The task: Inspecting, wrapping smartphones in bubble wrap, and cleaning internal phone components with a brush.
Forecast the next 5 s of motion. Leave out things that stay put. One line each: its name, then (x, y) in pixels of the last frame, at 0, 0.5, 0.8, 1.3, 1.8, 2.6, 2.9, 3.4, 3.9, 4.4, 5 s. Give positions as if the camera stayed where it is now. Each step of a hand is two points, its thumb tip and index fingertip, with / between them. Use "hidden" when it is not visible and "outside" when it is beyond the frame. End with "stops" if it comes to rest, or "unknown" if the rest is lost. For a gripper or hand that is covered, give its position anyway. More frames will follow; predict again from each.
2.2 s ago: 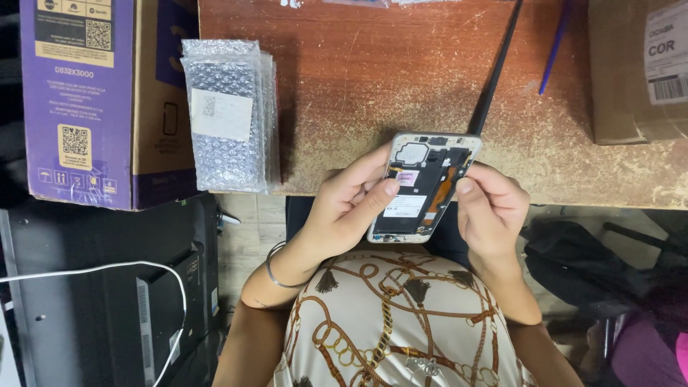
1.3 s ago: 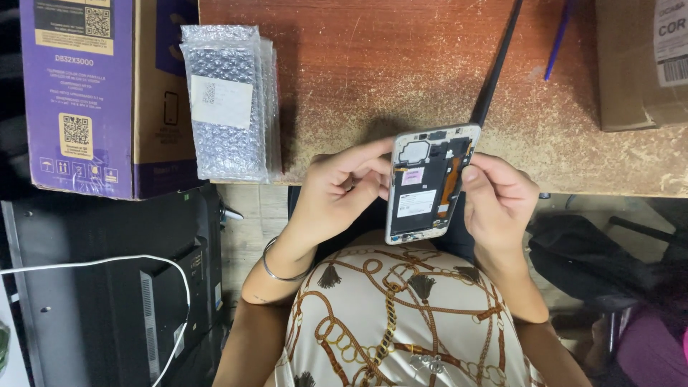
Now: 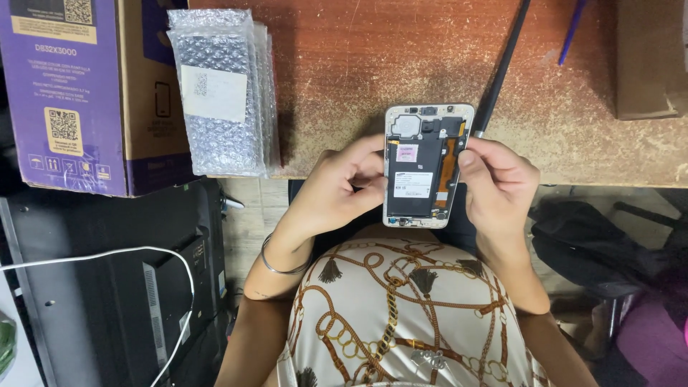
opened smartphone with exposed internals: (426, 166) (424, 164) (424, 163) (423, 151) (399, 133) (389, 121) (389, 121) (389, 117) (405, 138) (401, 148) (410, 159)
black-handled brush with yellow bristles: (501, 67) (501, 67) (501, 67) (501, 67) (501, 67) (501, 67) (501, 67) (501, 67) (501, 67) (502, 62) (631, 215)
left hand: (385, 186)/(403, 139) (383, 185)/(399, 140) (382, 186)/(397, 144) (387, 152)/(406, 113) (372, 121)/(422, 115) (360, 122)/(406, 104) (369, 129)/(400, 109) (361, 120)/(415, 115) (351, 143)/(437, 119) (340, 156)/(430, 123) (359, 174)/(442, 125)
right hand: (466, 153)/(462, 144) (465, 154)/(462, 146) (467, 154)/(462, 145) (462, 129)/(453, 119) (416, 165)/(419, 159) (383, 186)/(379, 180) (383, 182)/(384, 182) (375, 192)/(387, 171) (487, 141)/(470, 159) (472, 118)/(507, 95) (593, 210)/(633, 206)

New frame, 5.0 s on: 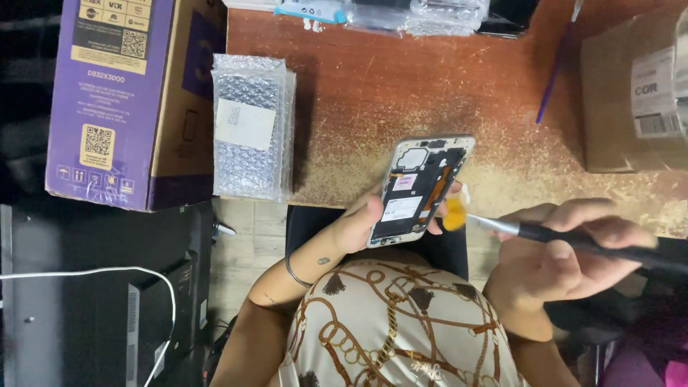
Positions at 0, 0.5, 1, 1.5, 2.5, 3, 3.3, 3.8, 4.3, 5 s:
opened smartphone with exposed internals: (417, 191) (423, 205) (436, 212) (436, 216) (432, 194) (434, 187) (428, 190) (419, 196) (435, 209) (420, 215)
black-handled brush with yellow bristles: (597, 244) (573, 276) (592, 268) (602, 278) (595, 297) (595, 288) (589, 275) (580, 279) (582, 294) (597, 287)
left hand: (376, 200)/(443, 166) (386, 214)/(449, 192) (404, 216)/(453, 195) (405, 225)/(460, 212) (415, 235)/(448, 193) (420, 227)/(452, 188) (413, 225)/(441, 176) (401, 232)/(439, 212) (407, 230)/(456, 201) (380, 218)/(443, 207)
right hand: (568, 240)/(598, 238) (529, 256)/(569, 267) (549, 252)/(585, 252) (549, 247)/(585, 263) (521, 265)/(541, 281) (521, 261)/(539, 276) (523, 250)/(538, 260) (520, 248)/(542, 265) (522, 269)/(538, 279) (527, 256)/(552, 271)

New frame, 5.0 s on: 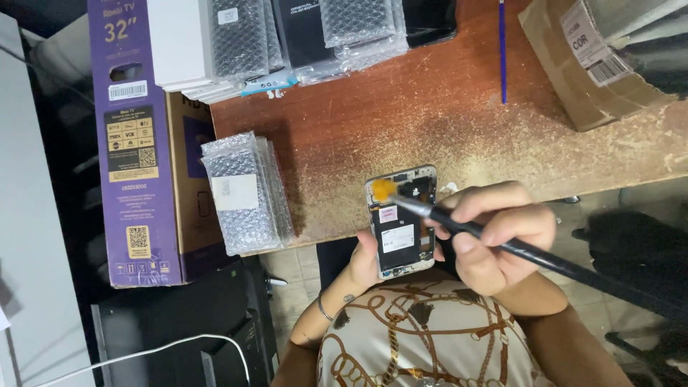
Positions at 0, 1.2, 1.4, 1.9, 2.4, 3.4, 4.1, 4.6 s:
opened smartphone with exposed internals: (402, 221) (390, 218) (388, 214) (386, 214) (387, 214) (379, 212) (373, 216) (360, 201)
black-handled brush with yellow bristles: (516, 248) (528, 249) (528, 245) (522, 260) (522, 255) (515, 243) (523, 202) (490, 233)
left hand: (363, 235)/(425, 208) (361, 244)/(419, 203) (365, 247)/(412, 195) (360, 247)/(418, 217) (362, 245)/(412, 197) (350, 247)/(402, 203) (347, 250)/(396, 189) (328, 224)/(394, 181)
right hand: (463, 235)/(490, 243) (490, 226)/(510, 237) (487, 224)/(510, 236) (478, 241)/(495, 251) (474, 241)/(492, 248) (469, 225)/(489, 239) (487, 190)/(513, 194) (452, 221)/(483, 218)

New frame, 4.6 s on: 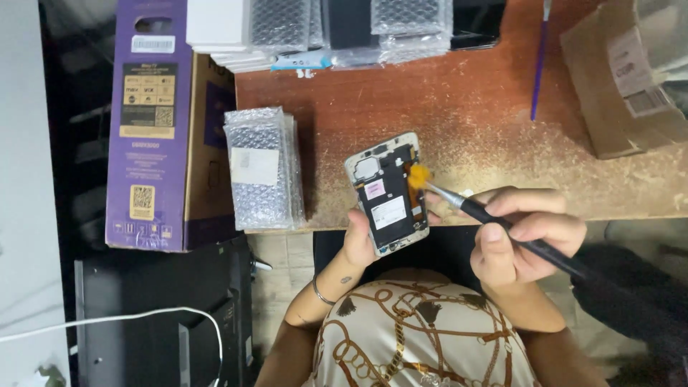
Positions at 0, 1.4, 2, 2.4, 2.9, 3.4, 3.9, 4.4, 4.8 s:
opened smartphone with exposed internals: (388, 195) (346, 171) (344, 175) (343, 176) (350, 180) (367, 189) (354, 173) (368, 165) (371, 165)
black-handled brush with yellow bristles: (532, 244) (482, 291) (479, 273) (475, 275) (478, 273) (496, 249) (505, 189) (516, 243) (504, 260)
left hand: (354, 212)/(423, 181) (315, 202)/(358, 140) (322, 214)/(357, 145) (320, 216)/(359, 147) (334, 221)/(367, 148) (350, 240)/(383, 161) (325, 203)/(371, 142) (324, 163)/(376, 133) (327, 162)/(381, 134)
right hand: (494, 226)/(525, 228) (452, 287)/(458, 289) (441, 258)/(452, 264) (436, 261)/(449, 269) (439, 255)/(451, 266) (436, 236)/(451, 246) (478, 176)/(494, 183) (489, 233)/(517, 240) (459, 233)/(494, 249)

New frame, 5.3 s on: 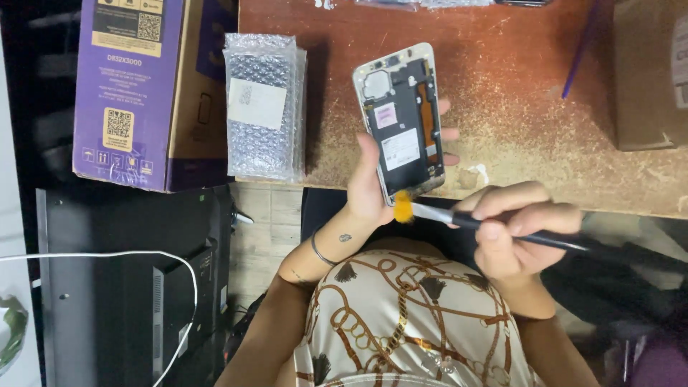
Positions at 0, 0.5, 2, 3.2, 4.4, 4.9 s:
opened smartphone with exposed internals: (400, 124) (434, 151) (428, 144) (412, 148) (618, 31) (618, 31)
black-handled brush with yellow bristles: (534, 236) (527, 229) (514, 257) (565, 177) (558, 151) (539, 140)
left hand: (362, 136)/(431, 98) (379, 141)/(460, 130) (381, 143)/(462, 129) (394, 128)/(397, 107) outside outside
right hand: (490, 227)/(521, 224) (471, 215)/(501, 221) (472, 237)/(473, 238) (539, 166)/(550, 157) (552, 163)/(565, 137) (550, 164)/(553, 145)

